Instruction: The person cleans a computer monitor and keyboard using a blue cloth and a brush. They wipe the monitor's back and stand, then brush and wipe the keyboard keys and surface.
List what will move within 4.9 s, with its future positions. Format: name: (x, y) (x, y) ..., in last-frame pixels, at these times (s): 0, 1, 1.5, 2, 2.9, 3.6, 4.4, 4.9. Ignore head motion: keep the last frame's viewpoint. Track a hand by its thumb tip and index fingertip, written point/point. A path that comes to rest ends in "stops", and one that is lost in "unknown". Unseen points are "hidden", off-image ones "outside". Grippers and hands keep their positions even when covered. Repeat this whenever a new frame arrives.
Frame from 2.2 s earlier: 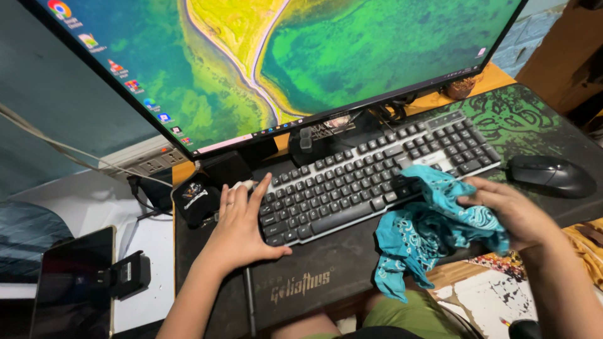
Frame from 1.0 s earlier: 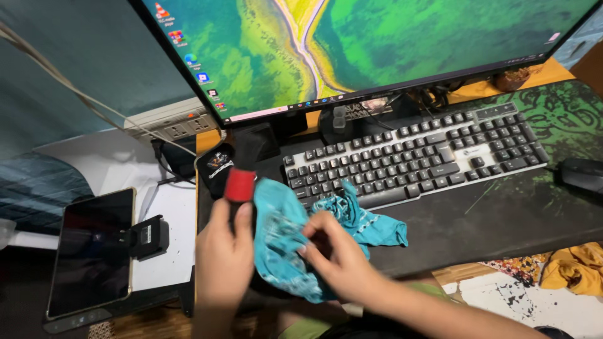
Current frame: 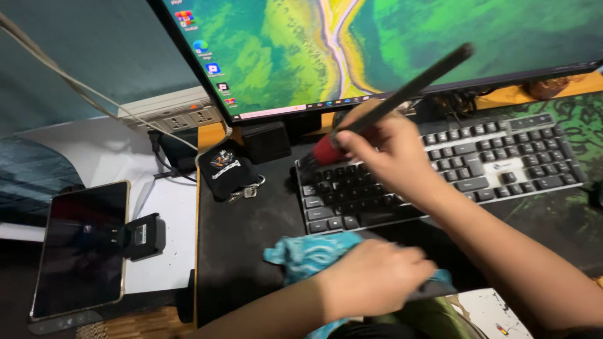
black brush with red collar: (382, 111) (409, 101) (342, 115) (344, 112) (407, 135) (433, 123) (379, 117) (331, 110)
left hand: (405, 286)/(414, 277) (433, 268)/(455, 251) (429, 270)/(455, 258) (433, 271)/(450, 265) (438, 279)/(453, 260) (435, 271)/(454, 251) (435, 273)/(452, 253) (434, 271)/(461, 248)
right hand: (348, 138)/(350, 130) (354, 125)/(364, 117) (318, 145)/(325, 138) (315, 143)/(323, 133) (367, 152)/(374, 142) (388, 139)/(396, 132) (341, 134)/(348, 123) (309, 136)/(317, 133)

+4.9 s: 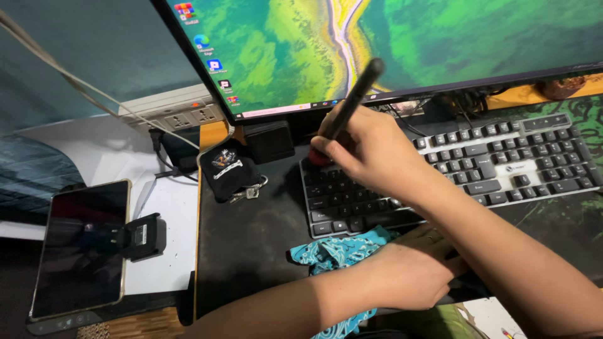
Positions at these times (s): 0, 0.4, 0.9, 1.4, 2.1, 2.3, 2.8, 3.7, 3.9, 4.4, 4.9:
black brush with red collar: (344, 115) (388, 115) (515, 102) (438, 115) (427, 113) (423, 114) (498, 90) (431, 135) (501, 121) (422, 147) outside
left hand: (449, 285)/(478, 262) (448, 287)/(465, 263) (447, 285)/(464, 259) (449, 290)/(465, 265) (447, 292)/(461, 268) (450, 285)/(468, 260) (446, 291)/(461, 266) (447, 291)/(463, 266) (447, 289)/(464, 263) (449, 296)/(466, 269) (174, 113)/(132, 74)
right hand: (319, 141)/(327, 138) (352, 145)/(354, 135) (448, 122)/(456, 117) (398, 139)/(402, 132) (391, 137)/(398, 132) (394, 136)/(399, 129) (430, 115)/(435, 108) (386, 153)/(395, 145) (456, 136)/(467, 131) (390, 161)/(397, 152) outside

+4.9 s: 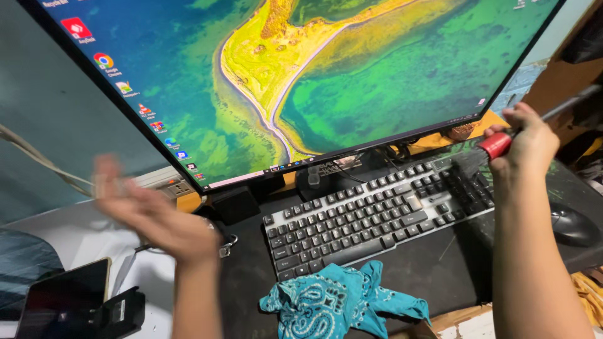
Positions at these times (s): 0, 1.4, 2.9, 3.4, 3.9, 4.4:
black brush with red collar: (528, 127) (526, 133) (455, 136) (503, 134) (469, 145) (499, 135)
left hand: (148, 200)/(118, 175) (336, 249)/(329, 231) (428, 316)/(437, 272) (427, 315)/(435, 271) stops
right hand: (519, 112)/(517, 104) (560, 106)/(531, 106) (425, 140)/(432, 141) (509, 131)/(524, 126) (447, 148)/(464, 142) (474, 136)/(490, 134)

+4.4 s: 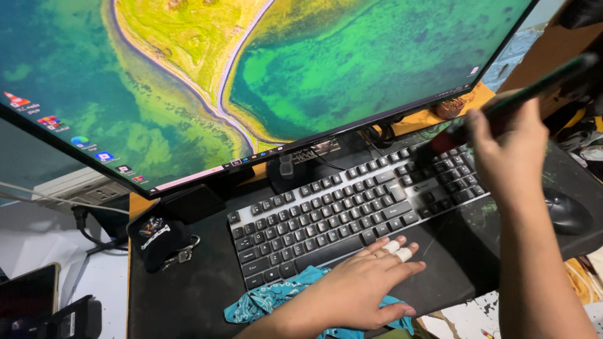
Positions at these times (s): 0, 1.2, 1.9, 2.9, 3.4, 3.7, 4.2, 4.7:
black brush with red collar: (499, 108) (547, 97) (519, 101) (548, 103) (467, 112) (508, 107) (459, 118) (491, 111)
right hand: (470, 110)/(489, 106) (518, 95)/(540, 93) (492, 101)/(509, 100) (578, 103)/(581, 101) (448, 120)/(458, 113) (507, 96)/(520, 98) (438, 124)/(453, 117) (461, 119)/(478, 116)

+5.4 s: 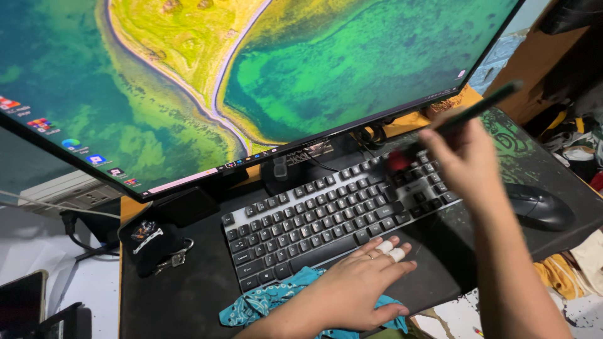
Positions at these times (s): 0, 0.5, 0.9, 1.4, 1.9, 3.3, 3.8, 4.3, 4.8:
black brush with red collar: (448, 126) (442, 122) (460, 107) (332, 160) (314, 164) (464, 111) (534, 86) (509, 90) (480, 106)
left hand: (403, 314)/(410, 266) (404, 315)/(411, 267) (404, 316)/(411, 266) (402, 315)/(397, 277) (401, 312)/(407, 268) (405, 315)/(412, 263) stops
right hand: (424, 133)/(437, 124) (420, 127)/(433, 122) (434, 115)/(451, 106) (317, 174)/(326, 164) (294, 180)/(303, 170) (447, 115)/(460, 107) (516, 85)/(535, 83) (494, 88)/(513, 83) (465, 105)/(476, 104)

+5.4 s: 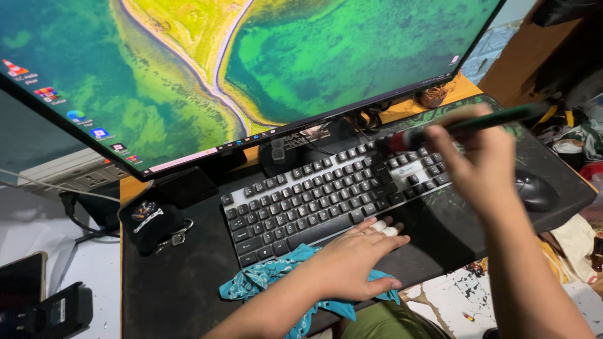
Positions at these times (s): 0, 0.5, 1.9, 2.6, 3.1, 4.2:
black brush with red collar: (457, 128) (473, 137) (471, 139) (438, 99) (439, 109) (418, 96)
left hand: (395, 289)/(405, 239) (396, 288)/(405, 239) (376, 180)/(378, 166) (412, 261)/(405, 245) (408, 260)/(403, 230) (410, 260)/(402, 229)
right hand: (435, 131)/(444, 124) (443, 126)/(460, 134) (382, 188)/(389, 159) (388, 151)/(399, 147) (405, 171)/(415, 168) (394, 166)/(403, 164)

